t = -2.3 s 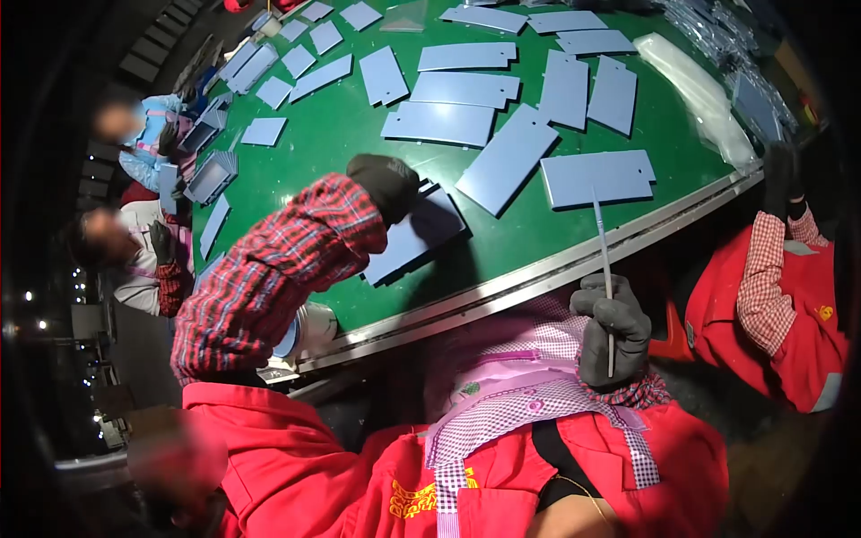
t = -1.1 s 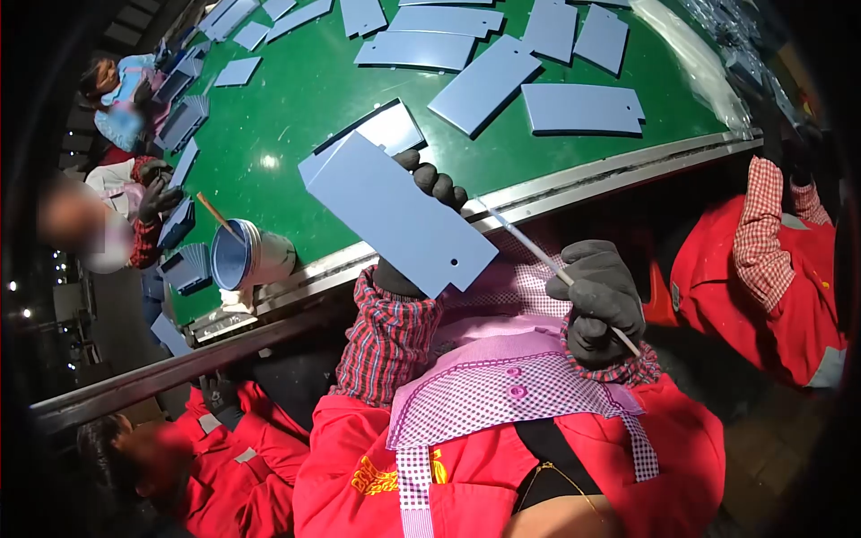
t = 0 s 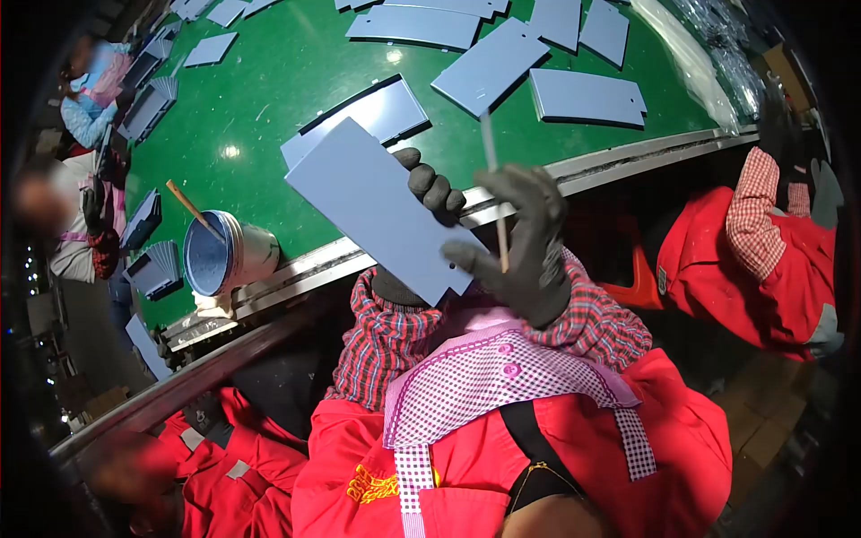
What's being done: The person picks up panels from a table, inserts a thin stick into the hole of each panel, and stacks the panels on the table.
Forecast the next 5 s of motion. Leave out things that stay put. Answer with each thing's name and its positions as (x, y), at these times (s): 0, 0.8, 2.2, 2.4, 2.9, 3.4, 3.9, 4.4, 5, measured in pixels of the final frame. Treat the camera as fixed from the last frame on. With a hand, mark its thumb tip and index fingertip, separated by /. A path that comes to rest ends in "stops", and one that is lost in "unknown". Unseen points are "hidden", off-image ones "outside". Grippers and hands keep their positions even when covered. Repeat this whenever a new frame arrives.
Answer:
thin stick with blue tip: (496, 192) (563, 247) (546, 217) (544, 220) (589, 226) (605, 228) (567, 249) (561, 258) (580, 256)
blue notched panel with hole: (381, 210) (362, 172) (309, 85) (310, 85) (330, 129) (420, 75) (400, 111) (396, 131) (394, 126)
left hand: (378, 180)/(408, 154) (360, 172)/(388, 134) (346, 146)/(380, 114) (347, 147)/(381, 114) (346, 159)/(379, 123) (385, 138)/(385, 125) (391, 164)/(383, 149) (386, 173)/(383, 158) (384, 170)/(373, 151)
right hand: (452, 251)/(492, 180) (607, 264)/(560, 247) (573, 206)/(535, 222) (566, 207)/(536, 219) (647, 248)/(598, 221) (644, 244)/(604, 229) (603, 264)/(562, 249) (591, 278)/(557, 259) (607, 273)/(572, 255)

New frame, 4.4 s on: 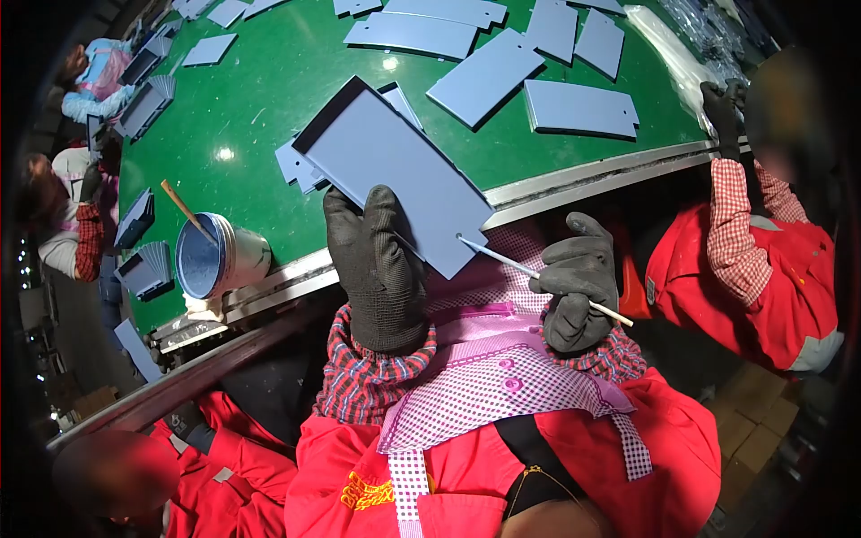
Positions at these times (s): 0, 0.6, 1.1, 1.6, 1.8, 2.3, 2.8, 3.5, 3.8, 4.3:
thin stick with blue tip: (546, 280) (565, 279) (709, 270) (694, 276) (702, 277) (718, 242) (713, 258) (632, 241) (614, 243) (606, 248)
blue notched panel with hole: (396, 174) (394, 171) (754, 89) (719, 93) (712, 74) (772, 105) (772, 105) hidden hidden hidden
blue notched panel with hole: (396, 104) (396, 104) (396, 104) (396, 104) (396, 104) (379, 107) (388, 98) (440, 163) (425, 174) (418, 179)
left hand: (380, 192)/(378, 175) (379, 189)/(368, 169) (593, 109)/(619, 90) (676, 88)/(681, 86) (687, 91)/(696, 86) (403, 93)/(400, 80) (355, 93)/(352, 85) (402, 140)/(426, 119) (399, 153)/(422, 132) (408, 161)/(420, 139)
right hand: (574, 301)/(542, 280) (589, 297)/(556, 277) (715, 227)/(717, 208) (669, 127)/(672, 102) (675, 127)/(691, 107) (723, 295)/(718, 263) (724, 319)/(716, 275) (669, 275)/(635, 246) (656, 275)/(613, 248) (647, 271)/(603, 250)

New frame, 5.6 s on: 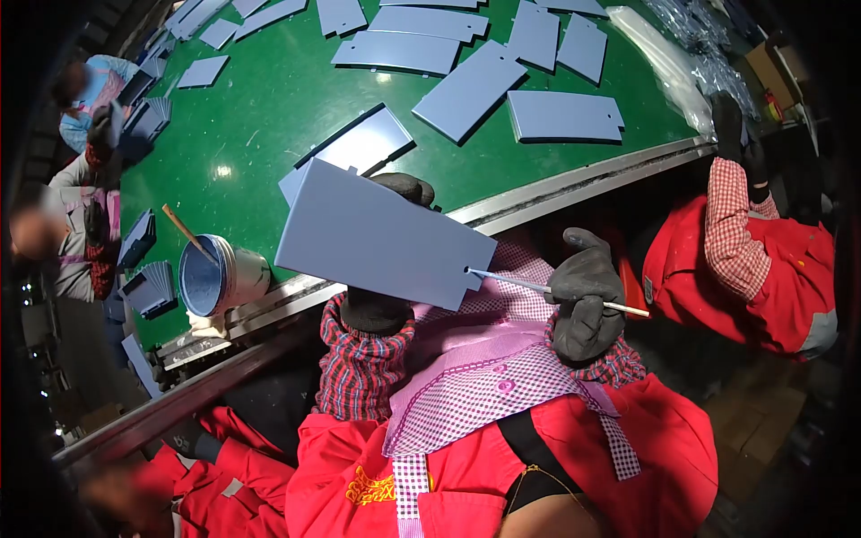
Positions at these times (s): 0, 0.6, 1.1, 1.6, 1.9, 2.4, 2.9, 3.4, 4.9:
thin stick with blue tip: (558, 292) (557, 296) (558, 293) (592, 287) (621, 270) (632, 285) (635, 288) (604, 324) (581, 304)
blue notched panel with hole: (381, 238) (380, 241) (381, 238) (381, 245) (375, 219) (389, 230) (401, 234) (434, 216) (435, 198)
left hand: (404, 213)/(407, 202) (415, 219)/(410, 193) (406, 220)/(408, 196) (396, 216)/(398, 189) (382, 200)/(380, 180) (371, 198)/(382, 199) (380, 209)/(395, 209) (404, 214)/(420, 221) (399, 216)/(413, 213)
right hand: (587, 301)/(559, 289) (588, 304)/(556, 293) (589, 298)/(558, 290) (634, 298)/(607, 281) (673, 288)/(647, 268) (682, 306)/(659, 286) (681, 311)/(661, 290) (651, 346)/(626, 324) (595, 310)/(576, 307)

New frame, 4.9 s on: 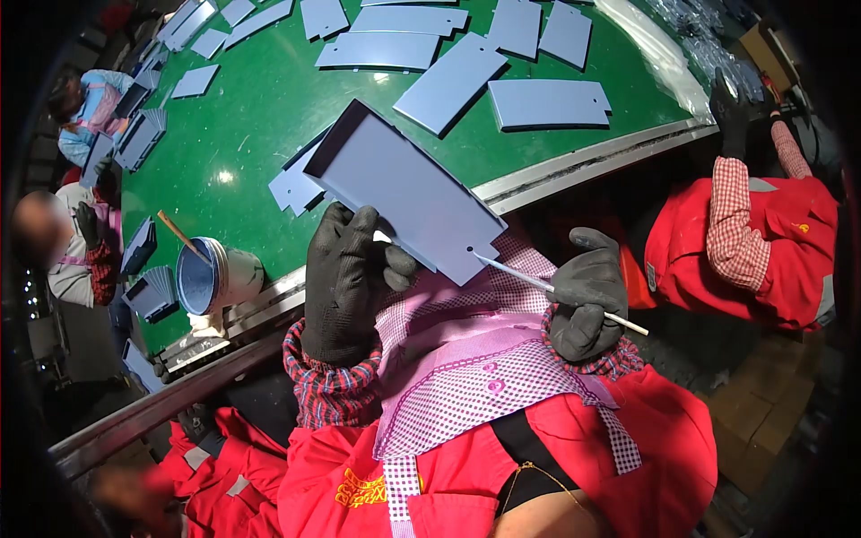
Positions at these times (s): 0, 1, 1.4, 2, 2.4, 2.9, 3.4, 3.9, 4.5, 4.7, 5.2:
thin stick with blue tip: (561, 292) (695, 308) (662, 311) (673, 306) (629, 326) (620, 319) (565, 312) (548, 288) (535, 284) (543, 267) (551, 258)
blue notched panel with hole: (405, 190) (688, 69) (674, 70) (640, 66) stops
blue notched panel with hole: (299, 182) (299, 182) (299, 182) (299, 182) (315, 164) (321, 212) (366, 203) (369, 185) (354, 182) (359, 160) (362, 144)
left hand: (369, 209)/(386, 206) (635, 69)/(638, 53) (659, 83)/(657, 68) (488, 126)/(487, 97) (340, 186)/(331, 183) (318, 208)/(346, 186) (332, 215)/(357, 189) (340, 209)/(364, 182) (334, 216)/(357, 186) (337, 207)/(360, 177) (342, 201)/(361, 169)
right hand: (575, 298)/(556, 295) (717, 343)/(702, 325) (712, 103)/(715, 96) (693, 329)/(680, 309) (669, 362)/(651, 334) (663, 362)/(645, 329) (607, 335)/(567, 312) (578, 307)/(549, 287) (563, 297)/(535, 280) (570, 281)/(539, 268) (582, 265)/(549, 258)

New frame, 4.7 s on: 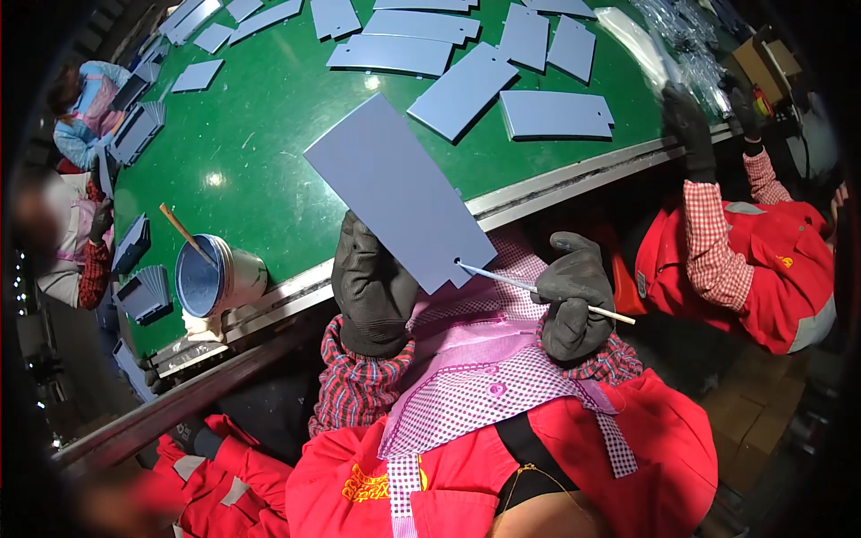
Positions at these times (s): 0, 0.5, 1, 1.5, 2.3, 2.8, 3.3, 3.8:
thin stick with blue tip: (548, 292) (555, 284) (587, 278) (611, 271) (618, 266) (608, 293) (551, 324) (524, 320)
blue notched panel with hole: (398, 194) (401, 186) (403, 183) (414, 185) (416, 191) (411, 179) (344, 248) (351, 243)
left hand: (354, 225)/(376, 196) (361, 220)/(379, 189) (366, 210)/(384, 185) (379, 193)/(403, 190) (386, 188)/(396, 174) (381, 180)/(382, 161) (358, 201)/(382, 172) (366, 199)/(398, 162)
right hand: (572, 305)/(543, 291) (583, 292)/(552, 283) (638, 286)/(591, 274) (656, 279)/(627, 266) (660, 269)/(637, 258) (652, 300)/(626, 287) (603, 320)/(558, 319) (553, 319)/(518, 318)

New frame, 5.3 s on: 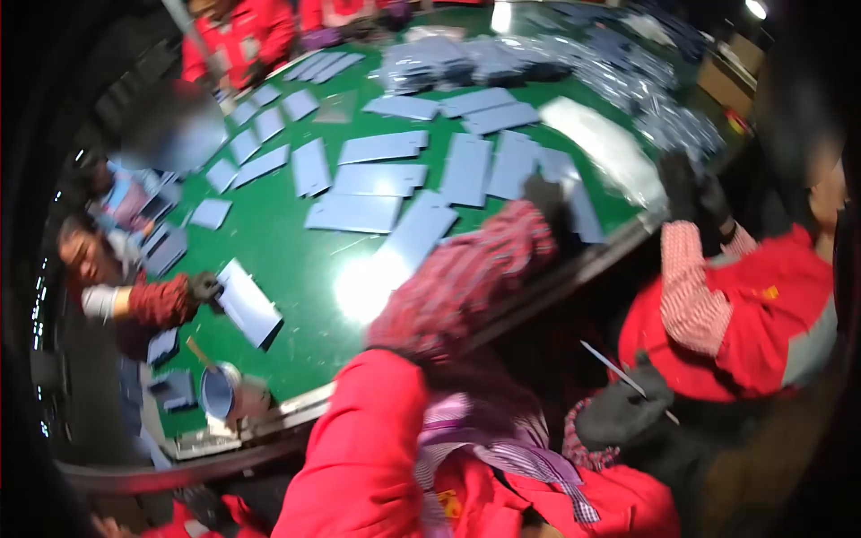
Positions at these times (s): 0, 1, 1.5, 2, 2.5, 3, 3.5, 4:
thin stick with blue tip: (630, 382) (537, 372) (525, 386) (478, 397) (439, 404) (433, 408) (442, 403) (452, 406)
blue notched panel with hole: (248, 303) (231, 311) (268, 314) (270, 338) (264, 348) (275, 349) (233, 339) (230, 330)
left hand: (559, 203)/(550, 201) (251, 317)/(227, 317) (301, 341)/(276, 317) (306, 358)/(284, 335) (297, 368)/(283, 346) (298, 368)/(294, 347) (273, 360)/(254, 340) (263, 343)/(255, 324)
right hand: (644, 377)/(638, 381) (586, 386)/(556, 369) (573, 400)/(544, 385) (517, 416)/(496, 397) (473, 421)/(455, 402) (466, 424)/(446, 405) (478, 419)/(457, 399) (491, 416)/(464, 402)

